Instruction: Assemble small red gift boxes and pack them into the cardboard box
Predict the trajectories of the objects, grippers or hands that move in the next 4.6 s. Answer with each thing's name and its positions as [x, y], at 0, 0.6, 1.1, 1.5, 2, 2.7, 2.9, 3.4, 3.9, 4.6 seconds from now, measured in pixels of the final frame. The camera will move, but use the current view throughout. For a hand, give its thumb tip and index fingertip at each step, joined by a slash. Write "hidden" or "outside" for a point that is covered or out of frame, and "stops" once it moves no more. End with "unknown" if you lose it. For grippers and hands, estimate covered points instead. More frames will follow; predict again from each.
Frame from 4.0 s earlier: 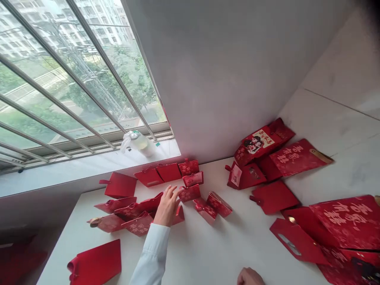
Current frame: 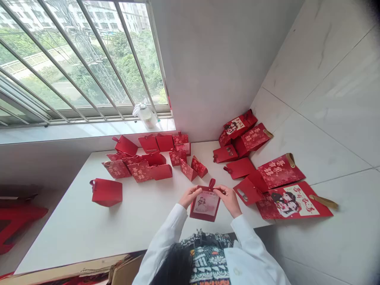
small red gift box with pink label: [205, 204] [177, 182] stops
red couple-print gift box with red strap: [233, 128] [233, 128] [229, 127] [224, 151] [210, 199] [204, 204] [201, 205] [200, 207] [199, 211] [199, 203]
left hand: [203, 188]/[207, 190] [169, 176]/[172, 178] unknown

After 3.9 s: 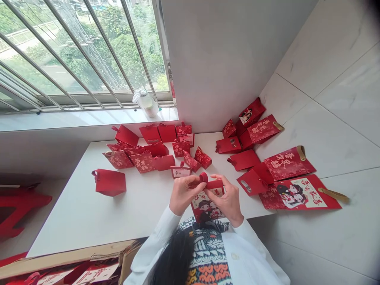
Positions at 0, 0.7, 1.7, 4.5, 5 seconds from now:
red couple-print gift box with red strap: [207, 203] [208, 195] [200, 186] hidden hidden
left hand: [205, 183]/[204, 188] [207, 179]/[200, 184] [198, 189]/[198, 190] unknown
right hand: [206, 189]/[211, 178] [205, 185]/[209, 175] [205, 188]/[201, 188] [192, 223]/[197, 224] [193, 212]/[192, 213]

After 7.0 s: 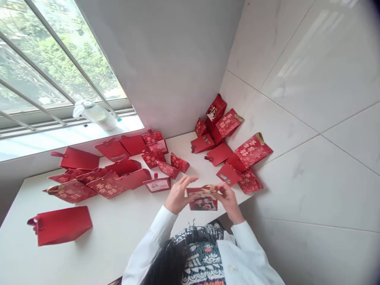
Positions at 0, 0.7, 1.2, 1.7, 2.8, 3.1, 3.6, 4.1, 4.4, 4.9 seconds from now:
red couple-print gift box with gold strap: [202, 199] [191, 192] [194, 204] [194, 206] [193, 213] [193, 213] [193, 214] [194, 213] [193, 213] [193, 216]
left hand: [199, 193]/[198, 181] [186, 194]/[186, 192] [190, 205]/[191, 203] [197, 222]/[193, 214] [195, 217]/[193, 220] [195, 216]/[193, 219] [193, 217]/[193, 218] [195, 218]/[194, 220] [195, 219]/[194, 220] [193, 216]/[193, 219]
right hand: [214, 191]/[218, 192] [195, 191]/[192, 182] [189, 202]/[187, 204] [205, 219]/[204, 216] [197, 220]/[197, 220] [197, 219]/[197, 219] [197, 220]/[196, 223] [199, 219]/[198, 220] [199, 219]/[197, 220] [197, 214]/[196, 215]

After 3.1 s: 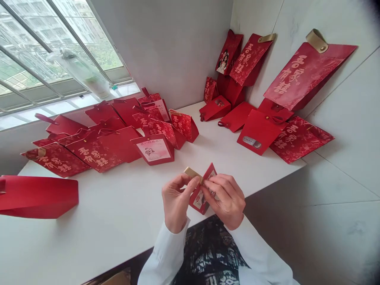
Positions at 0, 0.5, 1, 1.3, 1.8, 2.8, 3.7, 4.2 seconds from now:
red couple-print gift box with gold strap: [203, 192] [201, 192] [204, 191] [203, 192] [200, 188] [203, 187] [195, 192] [195, 199]
left hand: [199, 179]/[196, 186] [196, 181]/[196, 185] [200, 183]/[198, 187] [199, 184]/[199, 187] [197, 181]/[197, 187] [198, 181]/[197, 185] [191, 184]/[195, 178] [194, 179]/[198, 178]
right hand: [205, 187]/[202, 184] [204, 186]/[201, 190] [207, 186]/[206, 189] [207, 186]/[205, 189] [204, 181]/[202, 180] [204, 186]/[202, 181] [205, 194]/[197, 177] [205, 182]/[197, 178]

